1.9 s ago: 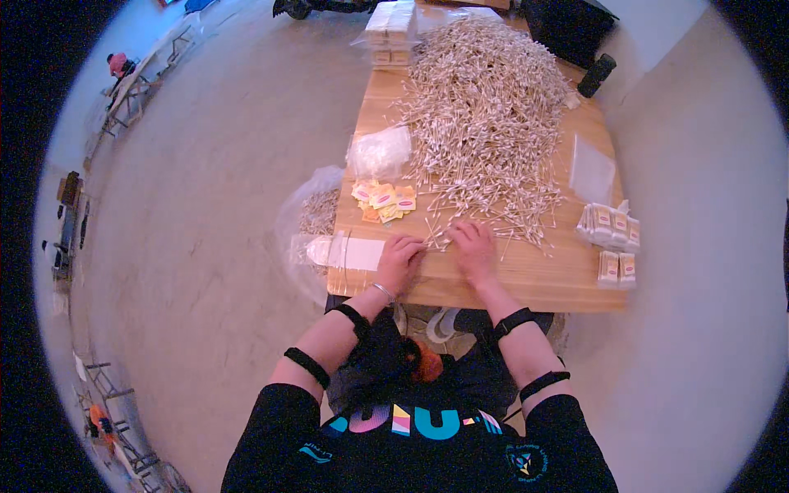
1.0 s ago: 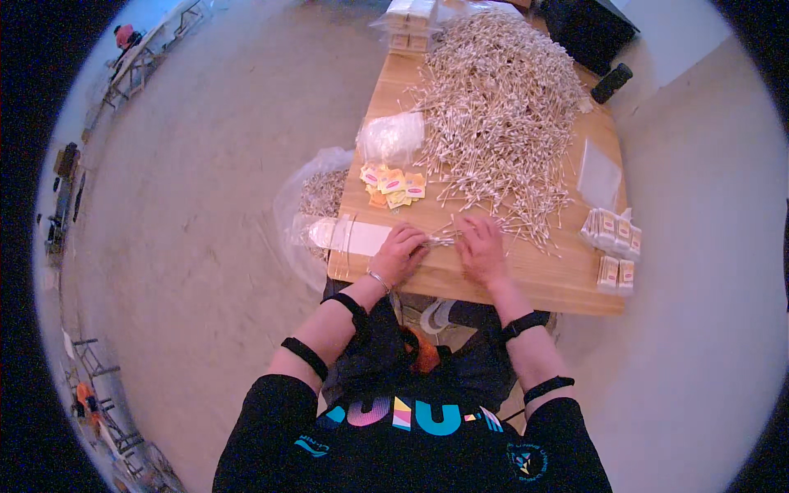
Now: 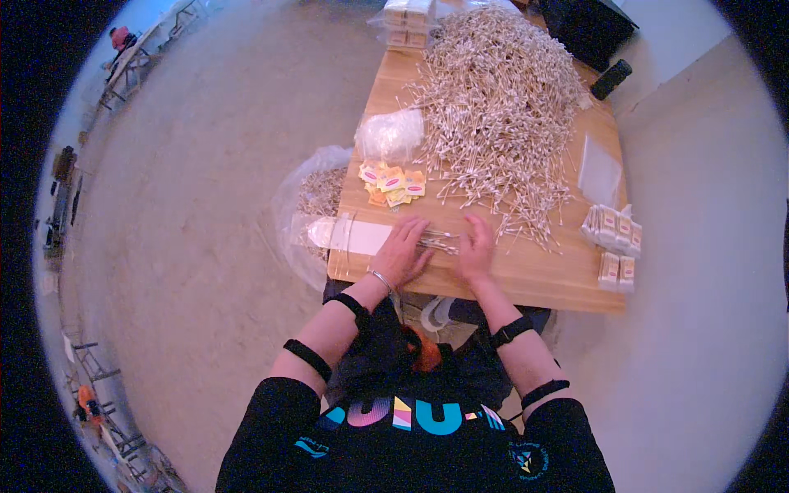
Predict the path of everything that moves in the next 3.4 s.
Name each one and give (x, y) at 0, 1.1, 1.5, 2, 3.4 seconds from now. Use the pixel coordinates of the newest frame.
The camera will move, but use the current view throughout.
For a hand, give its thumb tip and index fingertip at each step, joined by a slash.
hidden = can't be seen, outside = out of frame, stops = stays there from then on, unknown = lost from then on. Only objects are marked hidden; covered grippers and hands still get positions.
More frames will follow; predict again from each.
small bunch of cotton swabs: (438, 242) (439, 226) (437, 241) (424, 230) (427, 230)
left hand: (429, 250)/(426, 222) (452, 253)/(441, 207) (445, 265)/(438, 223) (404, 233)/(401, 209) (407, 213)/(409, 198)
right hand: (464, 235)/(464, 217) (467, 241)/(472, 222) (466, 241)/(469, 220) (416, 252)/(437, 215) (440, 231)/(442, 207)

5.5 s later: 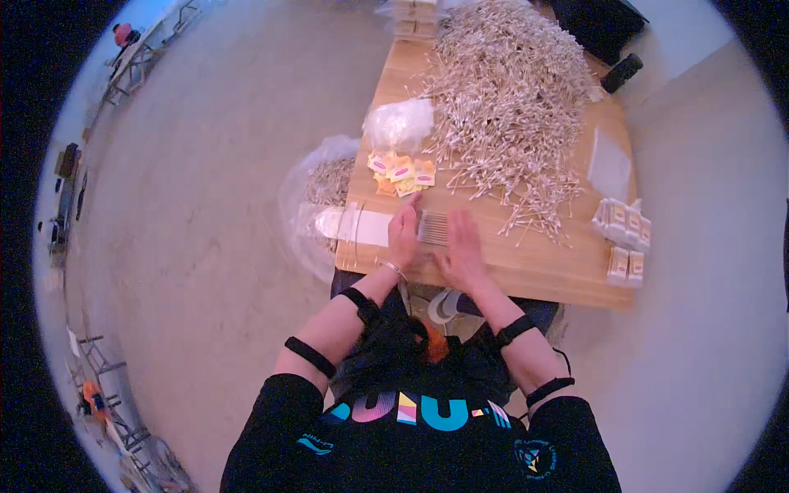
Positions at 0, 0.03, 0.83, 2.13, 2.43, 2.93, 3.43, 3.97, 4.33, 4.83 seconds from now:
left hand: (410, 205)/(418, 194) (409, 204)/(417, 193) (422, 236)/(422, 214) (433, 242)/(434, 236) (432, 241)/(433, 234) (431, 242)/(430, 236) (421, 235)/(419, 229) (365, 192)/(361, 174) (414, 205)/(418, 192) (412, 203)/(419, 192)
right hand: (434, 252)/(452, 212) (437, 250)/(457, 210) (445, 245)/(446, 239) (446, 241)/(451, 236) (447, 242)/(452, 237) (452, 240)/(456, 235) (447, 244)/(456, 218) (448, 229)/(458, 199) (425, 247)/(441, 209) (444, 232)/(461, 202)

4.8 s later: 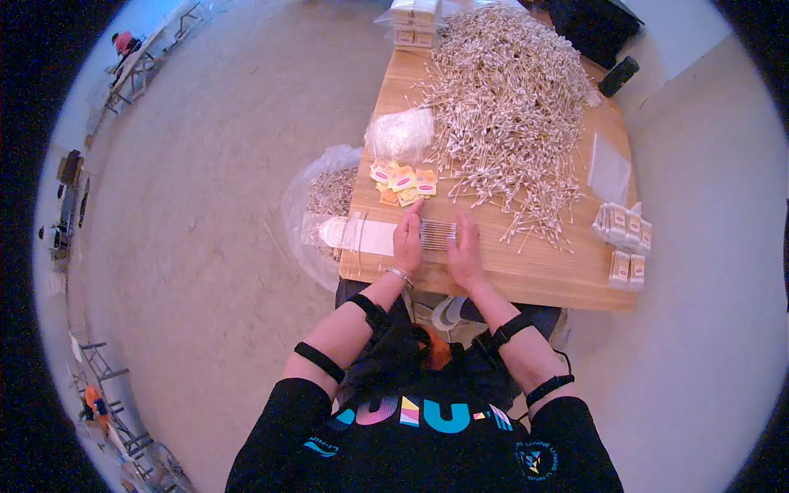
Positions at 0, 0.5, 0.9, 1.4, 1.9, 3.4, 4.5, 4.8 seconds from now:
left hand: (412, 213)/(418, 202) (413, 216)/(420, 206) (418, 220)/(423, 208) (433, 279)/(430, 248) (436, 279)/(431, 246) (441, 263)/(429, 232) (429, 255)/(426, 223) (428, 253)/(426, 218)
right hand: (444, 241)/(460, 211) (437, 242)/(452, 210) (426, 265)/(446, 225) (426, 265)/(446, 221) stops

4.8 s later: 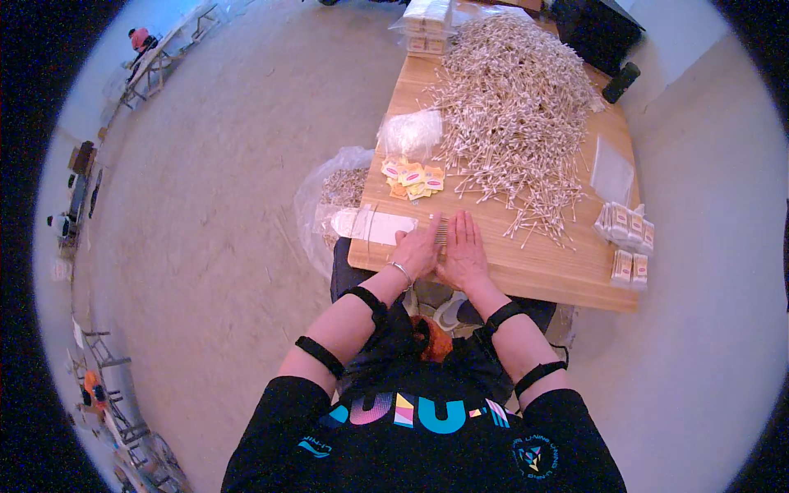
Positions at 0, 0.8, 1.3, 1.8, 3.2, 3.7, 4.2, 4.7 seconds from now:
left hand: (437, 247)/(436, 213) (436, 245)/(436, 220) (437, 246)/(436, 220) (437, 251)/(427, 214) (421, 214)/(426, 203) stops
right hand: (437, 253)/(456, 217) (439, 256)/(457, 218) (514, 221)/(520, 225) (466, 215)/(469, 212) (451, 237)/(465, 210) (433, 252)/(448, 221) (430, 253)/(447, 222) (431, 261)/(449, 226)

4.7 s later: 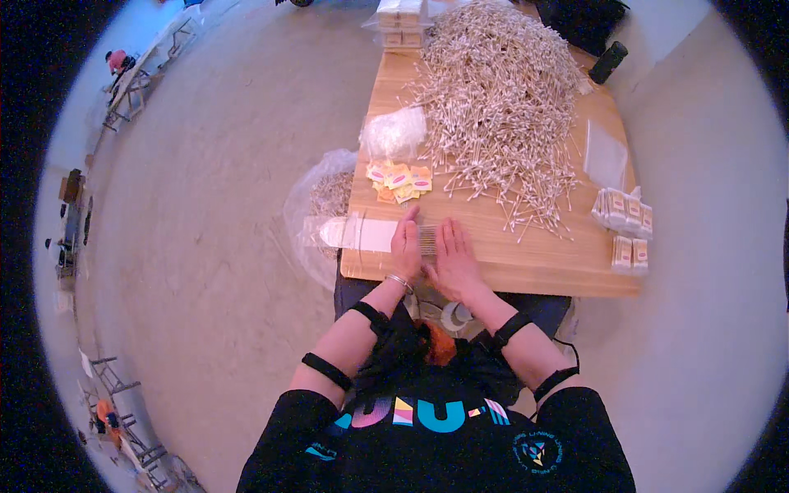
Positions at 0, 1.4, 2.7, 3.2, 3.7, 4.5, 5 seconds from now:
left hand: (410, 219)/(416, 208) (413, 227)/(417, 214) (434, 277)/(427, 243) (437, 273)/(425, 239) (438, 271)/(426, 239) (439, 262)/(424, 230) (433, 256)/(424, 228)

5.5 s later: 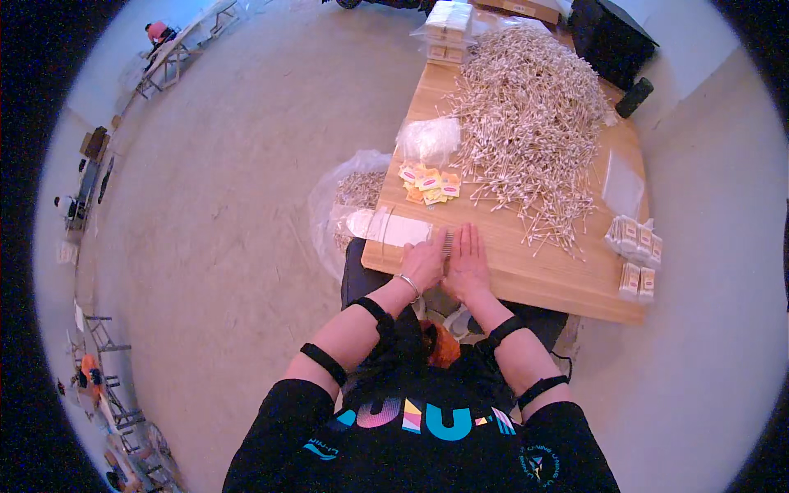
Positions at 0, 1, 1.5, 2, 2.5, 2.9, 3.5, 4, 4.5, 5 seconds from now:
small bunch of cotton swabs: (449, 244) (411, 235) (399, 233) (400, 233) (388, 229) (385, 229) (379, 230) (362, 225) (377, 229) (380, 226)
small clear plastic bag: (350, 221) (350, 221) (350, 221) (350, 221) (363, 225) (367, 226) (371, 228) (356, 224) (372, 226) (376, 225)
left hand: (440, 260)/(440, 228) (398, 218)/(406, 208) (387, 216)/(394, 207) (396, 226)/(393, 208) (367, 240)/(372, 210) (368, 240)/(374, 212) (371, 243)/(375, 212) (355, 222)/(344, 209) (367, 213)/(364, 223) (365, 213)/(363, 221)
right hand: (444, 265)/(461, 230) (406, 252)/(428, 223) unknown

